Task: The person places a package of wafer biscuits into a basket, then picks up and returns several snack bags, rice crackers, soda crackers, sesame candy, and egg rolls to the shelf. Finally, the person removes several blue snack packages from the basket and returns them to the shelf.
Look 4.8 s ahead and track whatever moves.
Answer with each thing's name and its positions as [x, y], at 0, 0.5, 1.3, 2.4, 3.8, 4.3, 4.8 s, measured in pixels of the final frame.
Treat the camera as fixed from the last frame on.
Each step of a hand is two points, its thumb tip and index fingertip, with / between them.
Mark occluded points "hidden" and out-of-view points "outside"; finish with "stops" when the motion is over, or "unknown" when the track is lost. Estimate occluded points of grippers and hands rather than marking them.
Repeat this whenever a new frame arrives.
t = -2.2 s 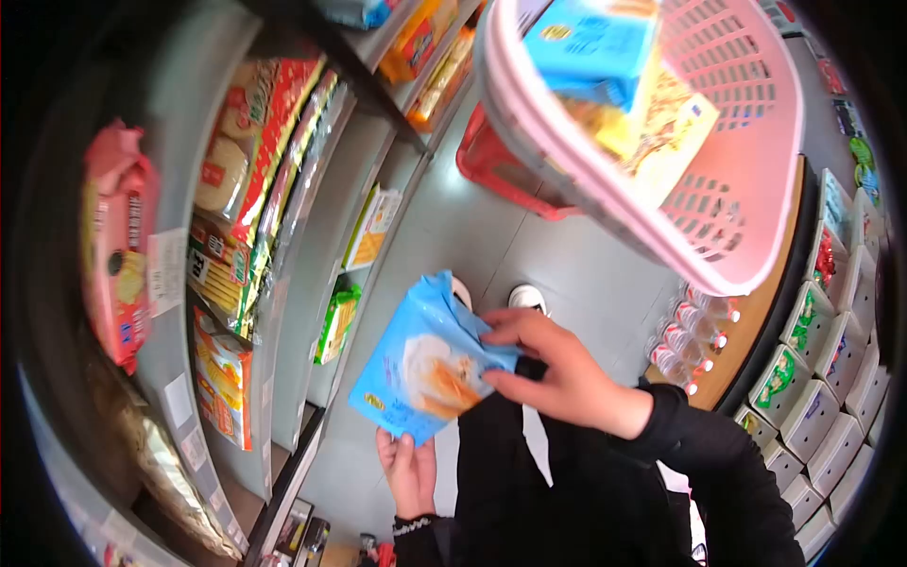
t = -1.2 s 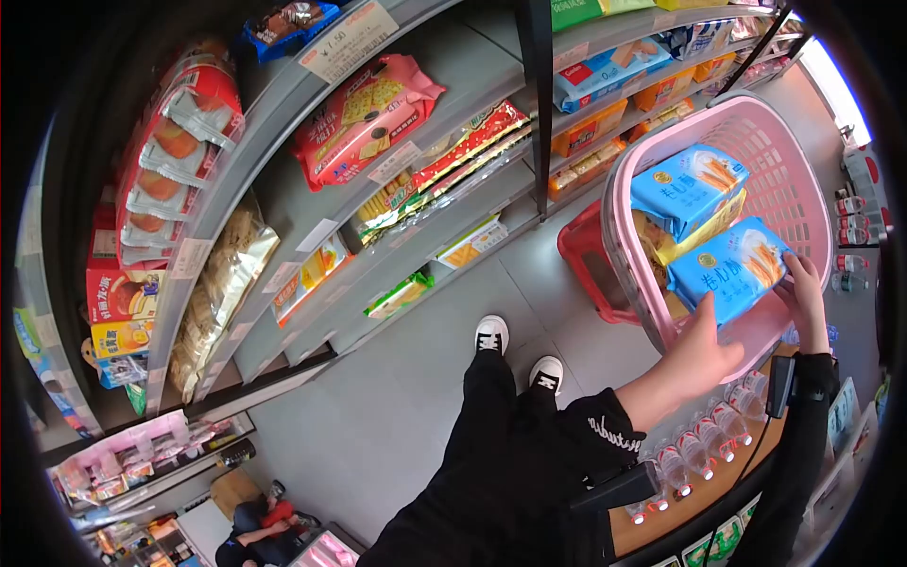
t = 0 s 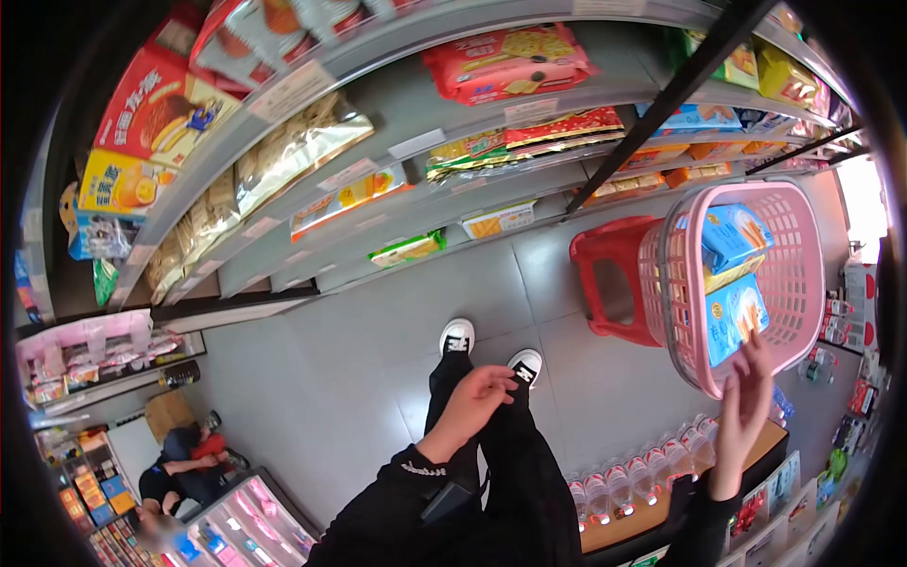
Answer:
green egg roll package: [408, 249] [408, 249] [408, 249] [406, 246] [295, 250] stops
left hand: [504, 388]/[514, 374] [402, 394]/[411, 382] [315, 370]/[322, 365] [384, 261]/[381, 253] [263, 263]/[260, 256] [370, 284]/[370, 273] [378, 232]/[377, 227]
right hand: [733, 377]/[748, 343] [463, 385]/[462, 365] [396, 362]/[398, 356] [424, 248]/[436, 236] [316, 265]/[311, 244] [433, 254]/[443, 242] [427, 223]/[432, 216]

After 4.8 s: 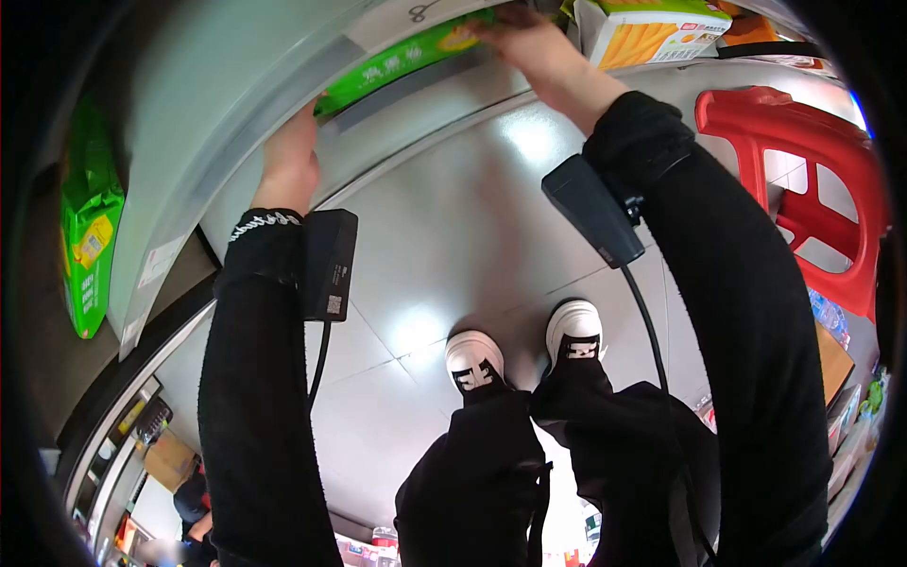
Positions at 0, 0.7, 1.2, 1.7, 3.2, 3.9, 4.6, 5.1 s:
green egg roll package: [401, 61] [280, 439] [60, 350] [72, 323] [82, 298] stops
white and lime scallion egg roll package: [652, 34] [652, 34] [652, 34] [652, 34] [652, 34] [720, 96] hidden hidden
left hand: [314, 85]/[309, 80] [280, 483]/[260, 459] [101, 380]/[91, 361] [114, 374]/[104, 352] [640, 69]/[574, 59] [704, 131]/[666, 81] unknown
right hand: [472, 25]/[477, 13] [473, 488]/[483, 474] [83, 307]/[63, 292] [143, 299]/[111, 276] [734, 105]/[721, 82] [772, 122]/[767, 122] unknown

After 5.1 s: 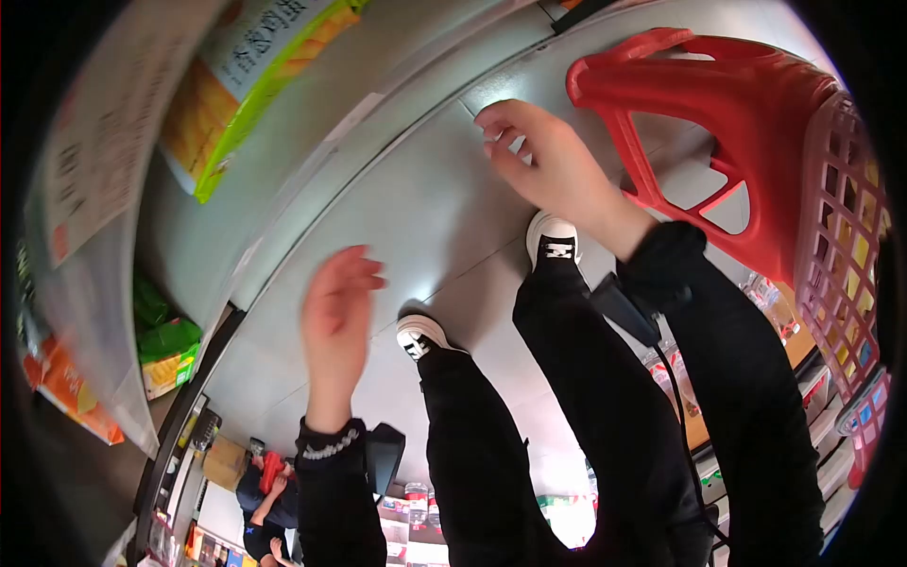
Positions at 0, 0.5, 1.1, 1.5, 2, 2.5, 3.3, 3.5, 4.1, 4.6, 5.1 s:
white and lime scallion egg roll package: hidden [411, 70] [424, 82] [483, 219] [249, 134] [254, 127] [282, 134] stops
left hand: [362, 282]/[366, 253] [344, 128]/[335, 117] [351, 131]/[341, 124] [426, 335]/[397, 286] [221, 283]/[159, 245] [257, 257]/[197, 222] [369, 426]/[350, 385] [431, 564]/[433, 542] outside outside unknown
right hand: [490, 157]/[482, 123] [447, 38]/[455, 16] [471, 46]/[479, 29] [580, 231]/[586, 212] [405, 40]/[377, 4] [428, 45]/[407, 26] [541, 407]/[532, 370] outside outside unknown

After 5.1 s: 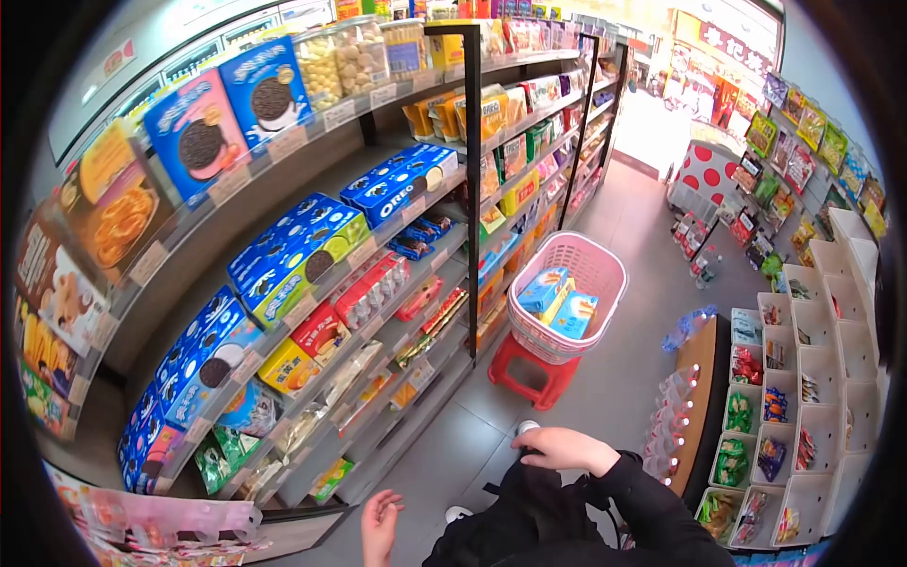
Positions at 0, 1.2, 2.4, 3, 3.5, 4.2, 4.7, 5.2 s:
light blue wafer roll package: [544, 292] [540, 293] [495, 369] [481, 430] [478, 439] [466, 420] [458, 407] [435, 379]
left hand: [393, 505]/[389, 491] [534, 341]/[529, 337] [491, 390]/[475, 391] [467, 447]/[462, 447] [457, 453]/[457, 455] [442, 432]/[448, 434] [440, 416]/[442, 419] [417, 393]/[415, 392]
right hand: [528, 462]/[516, 446] [546, 292]/[550, 297] [532, 305]/[520, 302] [502, 389]/[497, 382] [498, 411]/[498, 403] [485, 397]/[484, 395] [472, 384]/[473, 386] [452, 354]/[447, 351]

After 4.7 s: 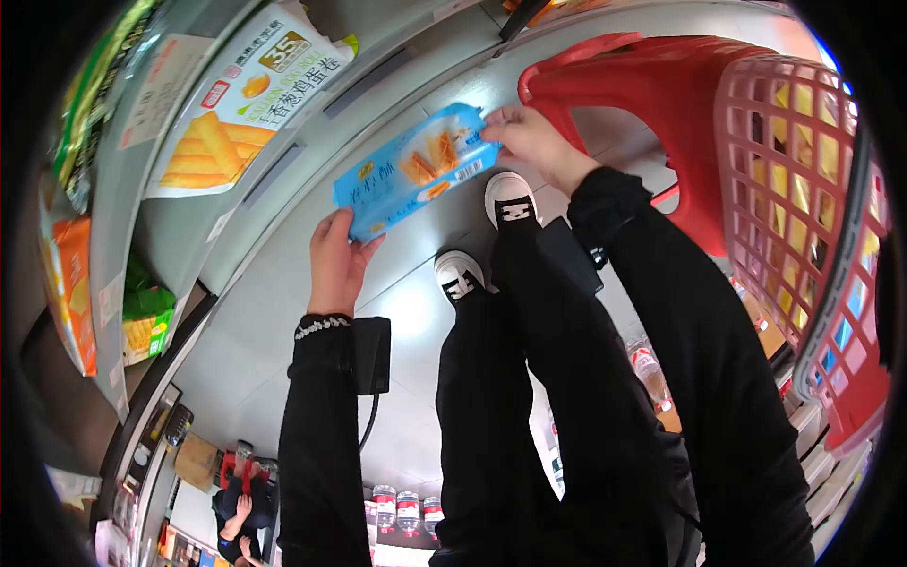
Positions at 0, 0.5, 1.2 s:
light blue wafer roll package: [415, 170] [384, 65] [383, 68]
left hand: [346, 209]/[355, 207] [317, 106]/[314, 100] [327, 103]/[325, 101]
right hand: [478, 130]/[478, 129] [449, 16]/[438, 4] [429, 50]/[427, 35]

